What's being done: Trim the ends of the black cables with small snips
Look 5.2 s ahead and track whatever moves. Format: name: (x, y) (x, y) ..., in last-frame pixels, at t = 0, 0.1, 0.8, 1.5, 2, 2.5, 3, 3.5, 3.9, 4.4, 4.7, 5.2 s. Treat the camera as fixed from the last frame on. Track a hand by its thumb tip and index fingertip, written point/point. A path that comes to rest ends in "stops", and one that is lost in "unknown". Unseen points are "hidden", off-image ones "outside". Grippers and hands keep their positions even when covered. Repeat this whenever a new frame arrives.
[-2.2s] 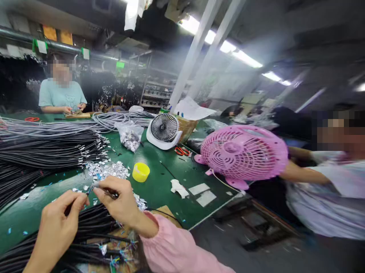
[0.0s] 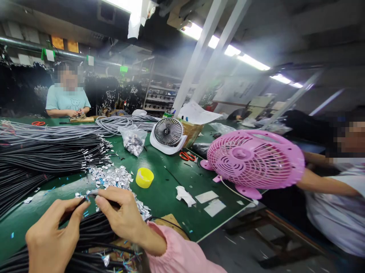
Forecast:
small black snips: (111, 203) (111, 204) (111, 198) (132, 176) (112, 197) (113, 211) (118, 189) (115, 201) (120, 196) (110, 236) (109, 232) (119, 208)
black cable: (79, 202) (78, 202) (87, 213) (82, 210) (88, 211) (90, 211) (90, 211) (90, 205) (93, 209) (94, 206) (87, 205) (86, 208)
left hand: (86, 201)/(85, 201) (87, 199)/(86, 206) (91, 204)/(85, 227) (89, 206)/(84, 218) (93, 205)/(85, 229) (98, 209)/(96, 217) (91, 210)/(93, 217) (87, 207)/(93, 201) (99, 212)/(102, 213) (98, 208)/(98, 210) (95, 208)/(92, 217) (90, 209)/(89, 211)
right hand: (93, 201)/(94, 216) (91, 203)/(92, 215) (88, 205)/(98, 216) (107, 179)/(112, 195) (87, 206)/(97, 221) (92, 215)/(108, 221) (96, 191)/(103, 203) (95, 200)/(102, 205) (96, 201)/(101, 208) (100, 215)/(97, 218) (102, 206)/(94, 210) (102, 200)/(94, 205)

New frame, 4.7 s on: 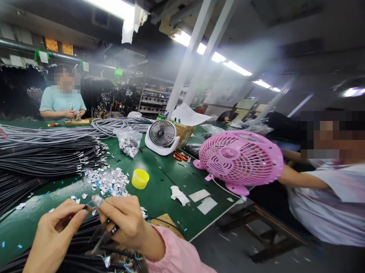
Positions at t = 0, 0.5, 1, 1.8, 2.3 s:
small black snips: (106, 235) (116, 210) (114, 211) (115, 211) (110, 207)
black cable: (83, 209) (82, 212) (85, 213) (85, 212) (88, 217)
left hand: (91, 211)/(88, 221) (86, 212)/(85, 214) (90, 214)/(90, 214) (86, 210)/(83, 226) (90, 208)/(85, 233)
right hand: (99, 209)/(90, 214) (98, 203)/(90, 209) (99, 206)/(98, 216) (94, 203)/(94, 216) (91, 209)/(92, 213)

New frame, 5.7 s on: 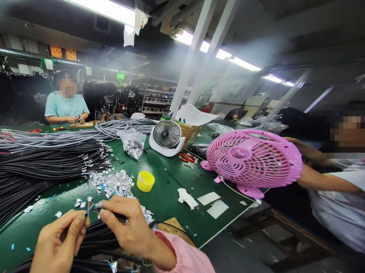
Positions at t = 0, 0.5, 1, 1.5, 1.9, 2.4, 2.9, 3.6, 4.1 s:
small black snips: (119, 217) (116, 214) (116, 211) (110, 193) (115, 194) (120, 196) (117, 227) (115, 213) (122, 204)
black cable: hidden hidden (92, 228) (87, 215) (92, 215) (86, 210) (92, 213) (93, 214) (95, 215)
right hand: (100, 212)/(95, 217) (95, 217)/(99, 220) (94, 218)/(99, 230) (88, 209)/(99, 224) (89, 208)/(99, 220) (103, 192)/(110, 207) (95, 217)/(98, 221) (97, 214)/(98, 218) (93, 216)/(93, 201)

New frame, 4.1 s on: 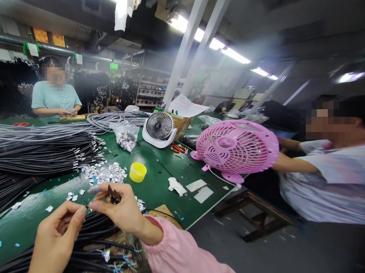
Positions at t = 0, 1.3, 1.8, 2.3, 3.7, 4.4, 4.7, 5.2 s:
small black snips: (113, 196) (114, 178) (130, 168) (116, 180) (107, 193) (110, 191) (108, 196) (109, 196)
bundle of black cables: (84, 243) hidden hidden (41, 207) stops
black cable: hidden hidden hidden hidden (42, 192) (81, 208) (79, 204) (73, 206)
right hand: (83, 209)/(84, 195) (103, 178)/(93, 170) (119, 163)/(109, 159) (107, 181)/(95, 180) (97, 192)/(88, 192) (92, 197)/(97, 201) (91, 199)/(97, 205) (92, 199)/(88, 189)

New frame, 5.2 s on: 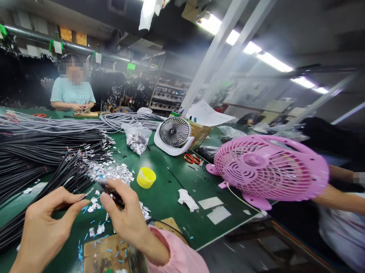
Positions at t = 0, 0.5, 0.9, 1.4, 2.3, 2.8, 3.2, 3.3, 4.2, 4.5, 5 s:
small black snips: (115, 196) (114, 206) (115, 207) (107, 233) (112, 190) (109, 198) (117, 187) (114, 190) (110, 207) (115, 194) (114, 205)
black cable: (79, 199) (82, 201) (80, 196) (87, 210) (87, 198) (89, 199) (82, 199) (83, 197) (86, 200) (80, 197) (82, 199)
left hand: (89, 196)/(85, 206) (85, 199)/(82, 210) (85, 190)/(81, 211) (99, 203)/(75, 234) (93, 198)/(92, 205) (92, 198)/(88, 209) (90, 197)/(93, 200) (88, 196)/(90, 200) (87, 200)/(90, 206) (83, 198)/(86, 206) (85, 200)/(83, 208)
right hand: (98, 196)/(95, 185) (92, 199)/(89, 218) (94, 198)/(91, 214) (94, 215)/(91, 222) (100, 194)/(104, 205) (95, 200)/(98, 208) (103, 183)/(108, 198) (99, 189)/(101, 199) (95, 205)/(98, 216) (99, 191)/(92, 186) (95, 194)/(96, 220)

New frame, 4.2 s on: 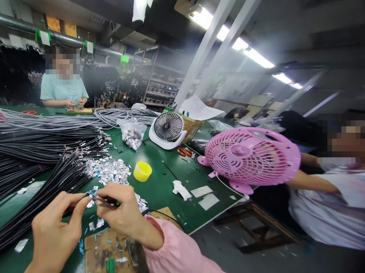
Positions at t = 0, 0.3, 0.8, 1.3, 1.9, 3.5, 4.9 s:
small black snips: (109, 202) (113, 189) (113, 199) (113, 198) (114, 198) hidden (111, 185)
black cable: (84, 196) (79, 194) (80, 196) (80, 196) (79, 196) (79, 195) (79, 202)
left hand: (86, 197)/(89, 202) (82, 195)/(85, 202) (83, 197)/(82, 205) (86, 197)/(84, 198) (82, 199)/(79, 200) (83, 196)/(79, 206) (80, 194)/(68, 219)
right hand: (94, 201)/(97, 212) (98, 187)/(90, 183) (94, 190)/(96, 215) (95, 190)/(98, 215) (97, 190)/(92, 210) unknown

